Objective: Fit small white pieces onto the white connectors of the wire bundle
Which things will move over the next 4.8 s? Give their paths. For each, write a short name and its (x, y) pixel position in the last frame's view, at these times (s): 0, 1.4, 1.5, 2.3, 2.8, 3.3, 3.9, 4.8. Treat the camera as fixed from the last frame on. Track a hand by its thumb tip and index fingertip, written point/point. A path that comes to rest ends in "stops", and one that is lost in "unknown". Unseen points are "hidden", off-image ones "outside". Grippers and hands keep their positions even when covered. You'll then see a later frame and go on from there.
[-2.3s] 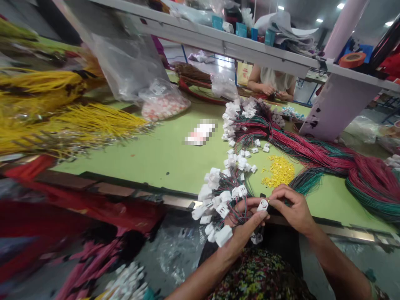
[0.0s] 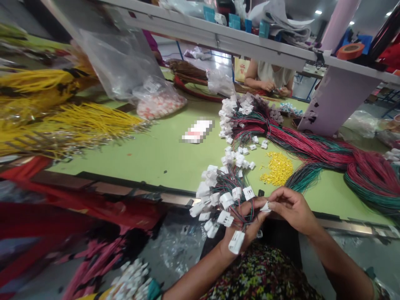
left hand: (268, 210)/(271, 204) (273, 219)/(273, 212) (272, 220)/(273, 214) (270, 212)/(269, 207) (270, 212)/(270, 207) (270, 212)/(270, 207) (269, 212)/(268, 207) (267, 207)/(265, 202)
right hand: (269, 205)/(269, 203) (282, 218)/(275, 215) (288, 204)/(281, 206) (289, 193)/(284, 197) (290, 177)/(280, 178) (296, 176)/(291, 179) (285, 187)/(273, 188) (269, 184)/(267, 187)

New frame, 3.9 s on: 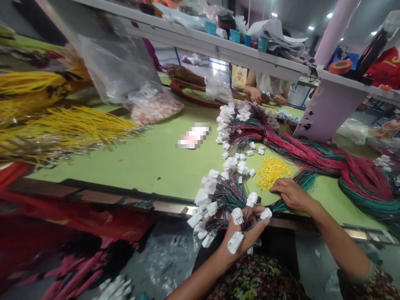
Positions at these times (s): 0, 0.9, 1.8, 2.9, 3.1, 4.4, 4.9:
left hand: (266, 219)/(265, 214) (264, 214)/(262, 209) (262, 213)/(260, 206) (263, 216)/(263, 207) (263, 216)/(262, 207) (272, 224)/(273, 234) (269, 225)/(268, 218)
right hand: (281, 193)/(270, 195) (266, 190)/(264, 193) (266, 193)/(265, 196) (268, 208)/(268, 210) (268, 210)/(268, 207) (269, 207)/(266, 198) (271, 202)/(266, 202)

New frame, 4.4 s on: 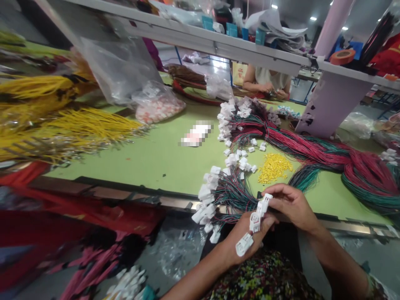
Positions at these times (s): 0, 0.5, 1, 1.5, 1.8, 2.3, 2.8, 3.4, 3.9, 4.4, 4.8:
left hand: (273, 218)/(274, 227) (270, 219)/(270, 212) (263, 210)/(263, 201) (265, 210)/(264, 201) (265, 210)/(264, 201) (266, 211)/(265, 203) (270, 214)/(268, 202) (276, 224)/(270, 231) (269, 212)/(268, 206) (267, 211)/(265, 206) (266, 210)/(265, 204)
right hand: (269, 202)/(267, 193) (272, 197)/(267, 197) (264, 188)/(262, 192) (274, 206)/(267, 208) (273, 206)/(266, 208) (268, 204)/(268, 202) (273, 212)/(273, 206) (270, 221)/(267, 214) (274, 186)/(270, 185) (276, 186)/(273, 188) (269, 187)/(270, 190)

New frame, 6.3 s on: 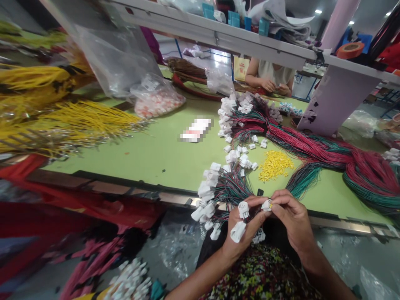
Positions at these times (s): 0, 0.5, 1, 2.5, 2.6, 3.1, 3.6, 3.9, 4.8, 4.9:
left hand: (269, 211)/(270, 202) (268, 210)/(270, 203) (268, 211)/(269, 203) (273, 222)/(280, 226) (275, 224)/(279, 215) (270, 209)/(269, 203) (269, 206)/(268, 201) (266, 208)/(263, 199) (268, 212)/(267, 205) (268, 212)/(268, 205)
right hand: (273, 206)/(272, 207) (272, 205)/(274, 204) (272, 205)/(273, 203) (272, 222)/(269, 214) (273, 216)/(271, 212) (278, 179)/(274, 180) (274, 179)/(272, 182) (276, 199)/(271, 200) (273, 205)/(270, 202) (272, 205)/(270, 201)

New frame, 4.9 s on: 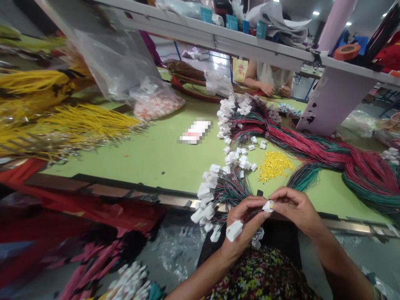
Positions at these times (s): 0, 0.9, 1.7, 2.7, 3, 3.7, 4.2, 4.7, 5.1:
left hand: (268, 213)/(267, 206) (267, 210)/(267, 203) (271, 211)/(271, 204) (277, 212)/(279, 205) (280, 218)/(288, 217) (272, 206)/(268, 201) (273, 205)/(266, 200) (270, 201)/(264, 198) (272, 203)/(266, 200)
right hand: (272, 206)/(269, 202) (276, 202)/(271, 204) (274, 204)/(270, 200) (278, 207)/(273, 209) (270, 224)/(262, 214) (280, 182)/(278, 182) (278, 179)/(277, 182) (273, 196)/(272, 197) (273, 195)/(273, 196)

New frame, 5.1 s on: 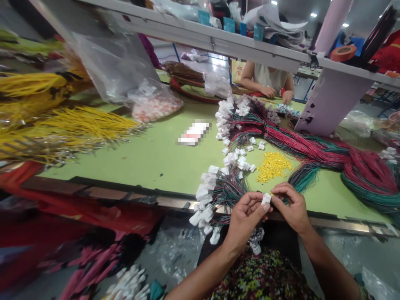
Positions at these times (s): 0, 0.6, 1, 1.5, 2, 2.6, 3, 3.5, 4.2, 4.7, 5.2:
green and black wire bundle with white connectors: (230, 196) (230, 196) (230, 196) (231, 197) (230, 195) (230, 195) (230, 194) (238, 204) (240, 205) (236, 207) (238, 198)
left hand: (270, 204)/(264, 201) (270, 206)/(264, 201) (270, 205)/(265, 201) (272, 208)/(266, 203) (267, 208)/(267, 201) (263, 207)/(267, 200) (266, 205)/(271, 200) (218, 213)/(219, 212) (231, 223)/(232, 225) (227, 233)/(227, 226) (235, 238)/(239, 228)
right hand: (271, 196)/(271, 197) (273, 196)/(272, 197) (273, 197)/(272, 197) (274, 200)/(272, 200) (273, 202)/(272, 202) (270, 202)/(269, 203) (270, 199)/(270, 197) (282, 232)/(274, 228) (278, 236)/(274, 231) (267, 231)/(264, 221) (239, 199)/(235, 199)

